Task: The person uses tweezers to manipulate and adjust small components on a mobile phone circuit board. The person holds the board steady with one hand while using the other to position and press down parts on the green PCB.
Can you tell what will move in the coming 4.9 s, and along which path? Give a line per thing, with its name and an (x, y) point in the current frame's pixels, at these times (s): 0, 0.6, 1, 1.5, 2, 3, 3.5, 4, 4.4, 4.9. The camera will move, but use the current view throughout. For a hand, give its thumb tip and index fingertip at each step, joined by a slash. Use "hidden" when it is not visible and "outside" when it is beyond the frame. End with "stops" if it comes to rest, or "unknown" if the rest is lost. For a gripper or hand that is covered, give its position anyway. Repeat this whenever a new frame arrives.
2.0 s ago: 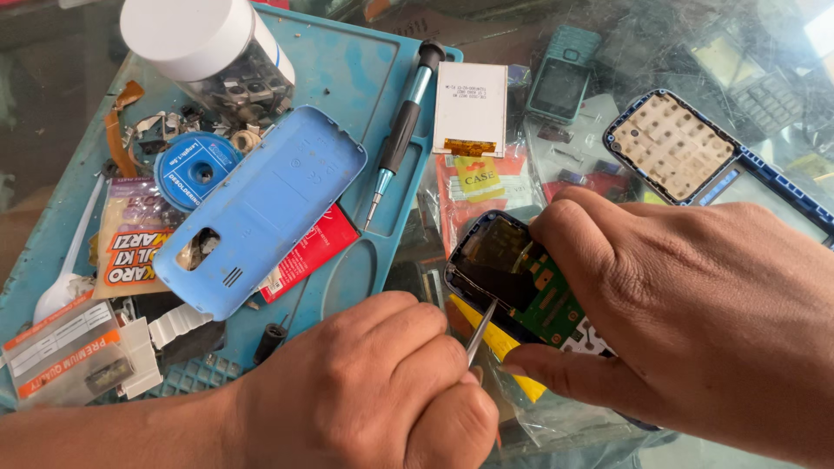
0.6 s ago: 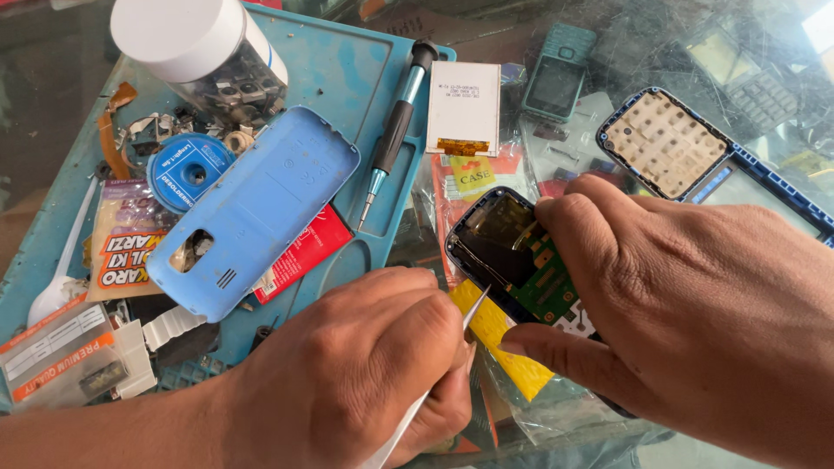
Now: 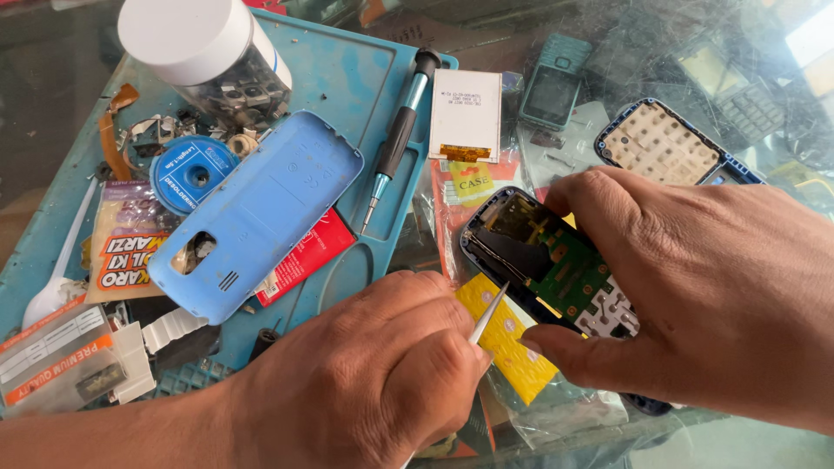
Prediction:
metal tweezers: (477, 334) (379, 387) (372, 373) (371, 377) (397, 394) (397, 316) (405, 307) (414, 298) (380, 339) (364, 364)
green phone circuit board: (560, 276) (546, 274) (551, 274) (543, 275) (539, 278) (528, 299) (524, 281) (557, 299) (544, 278) (522, 282)
dark blue phone inner housing: (543, 310) (528, 307) (533, 308) (526, 309) (522, 311) (505, 317) (521, 315) (537, 314) (517, 306) (500, 312)
left hand: (463, 394)/(443, 385) (423, 344)/(393, 361) (436, 329)/(396, 330) (439, 342)/(398, 339) (435, 369)/(409, 365) (389, 336)/(367, 317) unknown
right hand: (541, 338)/(572, 218) (520, 337)/(548, 210) (542, 337)/(572, 213) (533, 339)/(565, 220) (523, 341)/(562, 231) (537, 335)/(564, 251) (566, 265)/(533, 203) (554, 344)/(574, 231) (508, 345)/(568, 241) (491, 344)/(546, 237)

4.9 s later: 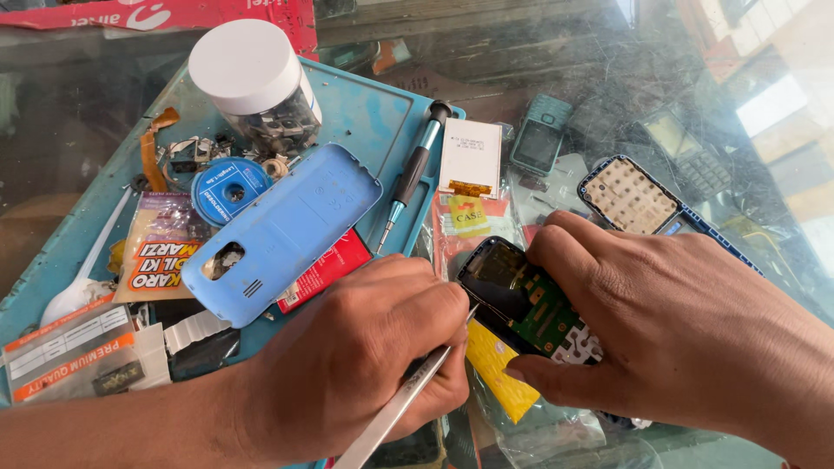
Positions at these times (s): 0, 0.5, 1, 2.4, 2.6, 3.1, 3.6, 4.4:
metal tweezers: (410, 388) (457, 350) (469, 390) (423, 406) (425, 399) (436, 390) (452, 395) (497, 411)
green phone circuit board: (541, 313) (530, 331) (539, 336) (605, 279) (596, 286) (585, 275) (578, 288) (567, 298)
dark blue phone inner housing: (521, 341) (512, 362) (556, 400) (553, 379) (552, 377) (551, 380) (553, 392) (560, 385)
left hand: (452, 364)/(436, 349) (447, 421)/(429, 414) (446, 452)/(417, 447) (485, 430)/(487, 290) (479, 419)/(488, 296) (475, 404)/(493, 294) (435, 400)/(490, 317) (483, 445)/(484, 423)
right hand: (515, 372)/(560, 272) (507, 390)/(529, 263) (519, 386)/(528, 288) (607, 298)/(570, 255) (602, 304)/(558, 262) (611, 262)/(563, 228) (591, 256)/(553, 238) (587, 226)/(575, 196)

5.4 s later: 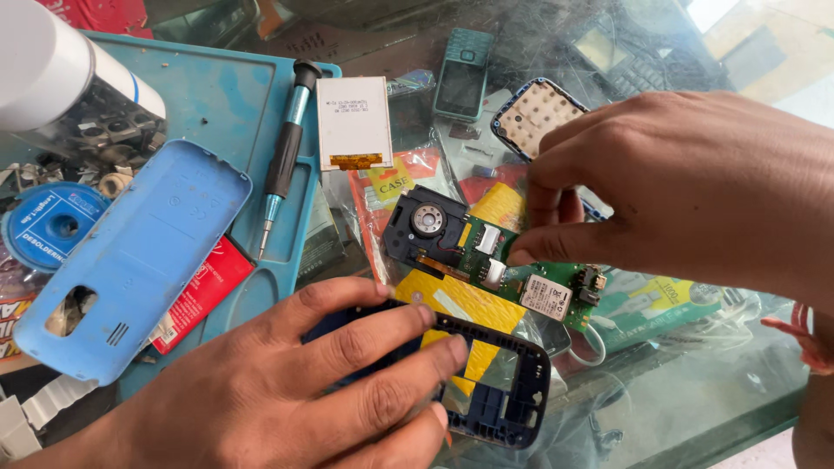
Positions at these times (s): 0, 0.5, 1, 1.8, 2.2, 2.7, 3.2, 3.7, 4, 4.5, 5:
metal tweezers: hidden hidden hidden hidden (326, 419) (388, 378) (367, 445) (379, 451) (382, 425) stops
green phone circuit board: (495, 257) (492, 265) (511, 276) (494, 268) (505, 266) (505, 266) (508, 273) (508, 274) stops
dark blue phone inner housing: (437, 365) (398, 351) (371, 359) (342, 217) (342, 211) (346, 202) stops
left hand: (410, 438)/(407, 419) (406, 433)/(408, 422) (411, 467)/(391, 444) (393, 408)/(375, 405) (373, 380)/(379, 345) (393, 423)/(394, 390) (414, 417)/(391, 408) (422, 425)/(406, 402) (430, 414)/(409, 388) (427, 418)/(405, 393) (430, 414)/(401, 399)
right hand: (515, 260)/(560, 236) (538, 290)/(571, 277) (537, 333)/(481, 294) (526, 298)/(472, 249) (520, 312)/(483, 234) (522, 319)/(474, 239) (530, 326)/(484, 240) (530, 326)/(485, 242) (528, 326)/(484, 241) (526, 322)/(479, 243) (522, 326)/(478, 244)

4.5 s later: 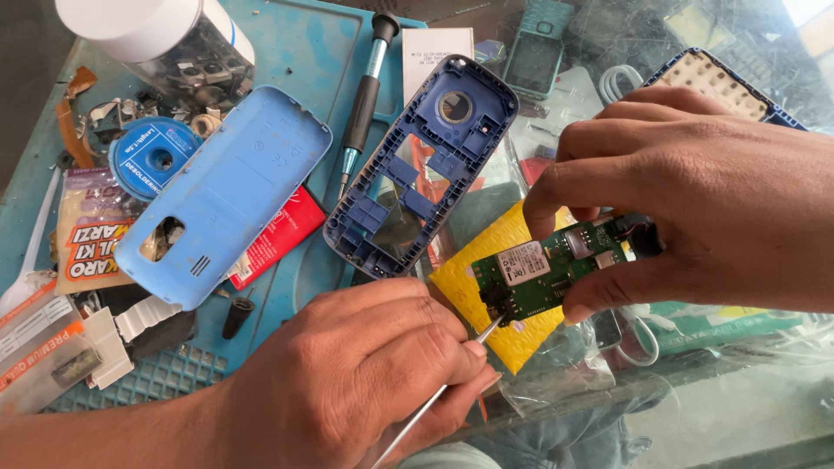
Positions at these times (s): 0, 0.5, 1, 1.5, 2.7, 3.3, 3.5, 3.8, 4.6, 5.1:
metal tweezers: (435, 396) (439, 399) (437, 406) (440, 395) (437, 401) (418, 423) (428, 402) (430, 401) (436, 398) (427, 417)
left hand: (484, 393)/(466, 365) (487, 390)/(462, 370) (484, 392)/(461, 368) (486, 391)/(466, 366) (487, 392)/(464, 373) (475, 399)/(451, 382) (471, 384)/(448, 370) (467, 382)/(447, 373) (480, 387)/(456, 371) (478, 397)/(454, 379)

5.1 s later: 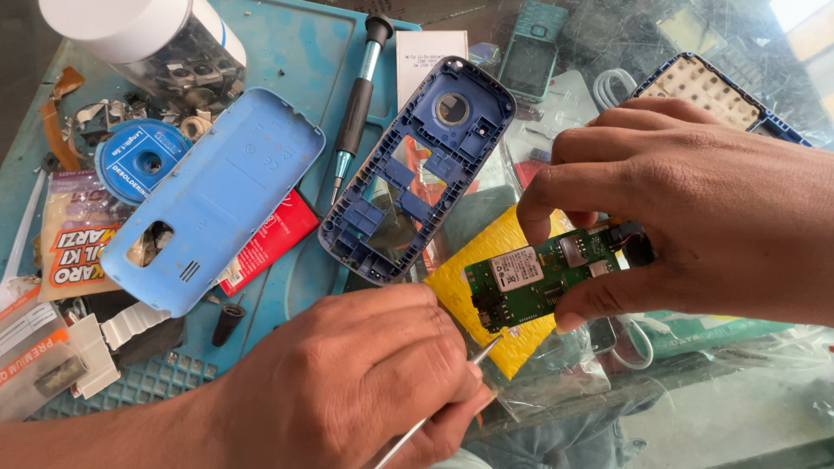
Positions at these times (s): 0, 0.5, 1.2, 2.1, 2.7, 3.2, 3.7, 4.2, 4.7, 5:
metal tweezers: (422, 421) (418, 424) (426, 419) (488, 403) (421, 404) (427, 414) (410, 425) (424, 418) (408, 433) (424, 422)
left hand: (473, 401)/(450, 382) (489, 398)/(469, 374) (487, 414)/(469, 389) outside/(455, 444) (454, 384)/(436, 381) (461, 384)/(444, 373) (452, 373)/(423, 385) (456, 382)/(429, 380) (453, 379)/(438, 372) (468, 387)/(442, 374)

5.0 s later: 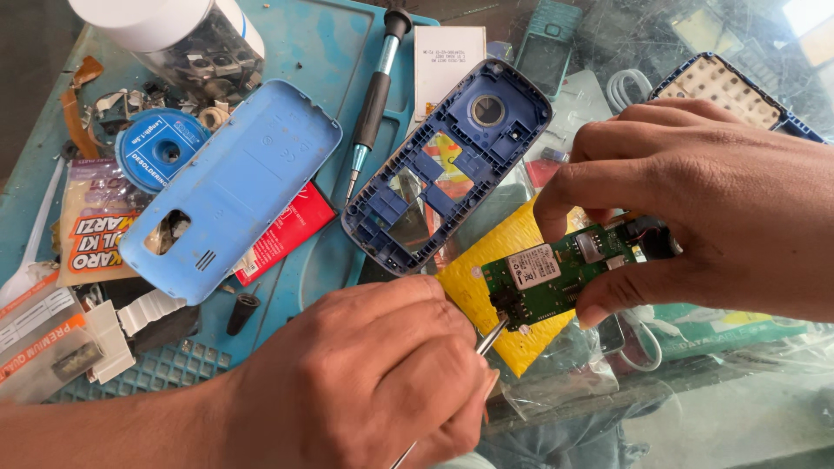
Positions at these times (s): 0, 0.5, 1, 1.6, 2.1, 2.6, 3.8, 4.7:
metal tweezers: (437, 413) (430, 408) (432, 410) (437, 413) (430, 420) (442, 403) (487, 345) outside
green phone circuit board: (573, 268) (568, 267) (569, 267) (570, 270) (568, 270) (568, 267) (563, 265) (539, 334)
left hand: (479, 379)/(456, 366) (479, 376)/(454, 366) (480, 386)/(458, 375) (469, 398)/(454, 386) (460, 392)/(450, 386) (458, 398)/(453, 380) (464, 404)/(447, 387) (450, 431)/(437, 428)
right hand: (594, 319)/(547, 232) (589, 316)/(547, 232) (583, 312)/(520, 240) (584, 315)/(516, 242) (582, 314)/(514, 244) (580, 312)/(513, 241) (577, 312)/(509, 239) (575, 410)/(553, 300)

